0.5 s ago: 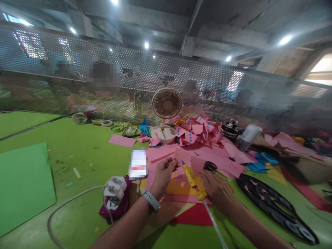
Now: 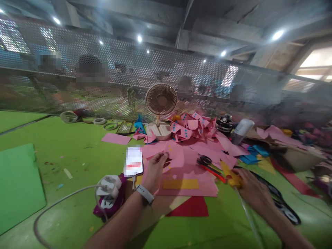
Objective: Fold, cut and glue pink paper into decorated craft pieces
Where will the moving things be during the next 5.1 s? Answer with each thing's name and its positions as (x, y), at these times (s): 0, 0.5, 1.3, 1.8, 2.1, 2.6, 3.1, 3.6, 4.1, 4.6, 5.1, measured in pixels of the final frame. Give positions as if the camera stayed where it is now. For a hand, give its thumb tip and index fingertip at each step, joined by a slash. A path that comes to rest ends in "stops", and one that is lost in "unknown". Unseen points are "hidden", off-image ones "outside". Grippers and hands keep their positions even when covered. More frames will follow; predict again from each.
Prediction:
yellow hot glue gun: (231, 176) (238, 180) (253, 186) stops
folded pink paper piece with yellow decoration: (174, 155) (172, 156) (164, 150) (164, 148) (164, 148) (163, 148) (169, 150) stops
left hand: (170, 154)/(169, 155) (165, 150)/(164, 151) (160, 149)/(159, 150) (161, 149)/(159, 151) (161, 150)/(160, 151) (160, 150)/(160, 151) (167, 153)/(166, 155) (168, 153)/(168, 155) (168, 154)/(168, 156) (170, 155)/(168, 156) (172, 156)/(167, 157)

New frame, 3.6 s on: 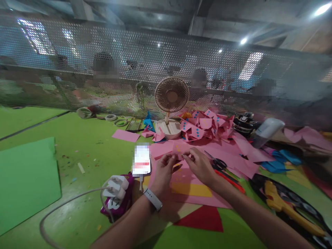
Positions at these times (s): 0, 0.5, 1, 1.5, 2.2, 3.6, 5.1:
right hand: (185, 156)/(184, 157) (185, 157)/(183, 158) (184, 157)/(183, 158) (184, 158)/(183, 159) (189, 152)/(189, 148) (188, 158)/(187, 157) (189, 156)/(189, 156)

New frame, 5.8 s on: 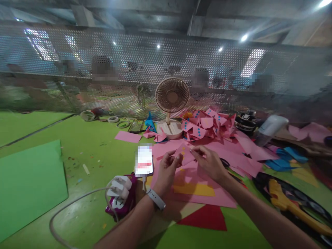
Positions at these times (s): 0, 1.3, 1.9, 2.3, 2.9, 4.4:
folded pink paper piece with yellow decoration: (184, 154) (183, 157) (182, 158) (183, 158) (184, 155) (167, 145)
left hand: (182, 155)/(178, 153) (184, 158)/(178, 152) (186, 160)/(179, 152) (175, 154)/(176, 154) (185, 159)/(184, 165) (184, 158)/(185, 159)

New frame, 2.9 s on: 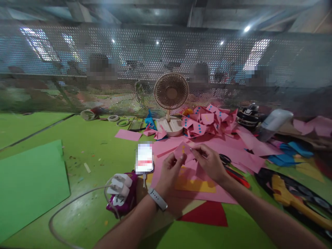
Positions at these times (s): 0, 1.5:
folded pink paper piece with yellow decoration: (184, 152) (166, 142)
left hand: (185, 156)/(183, 162) (183, 155)/(185, 156)

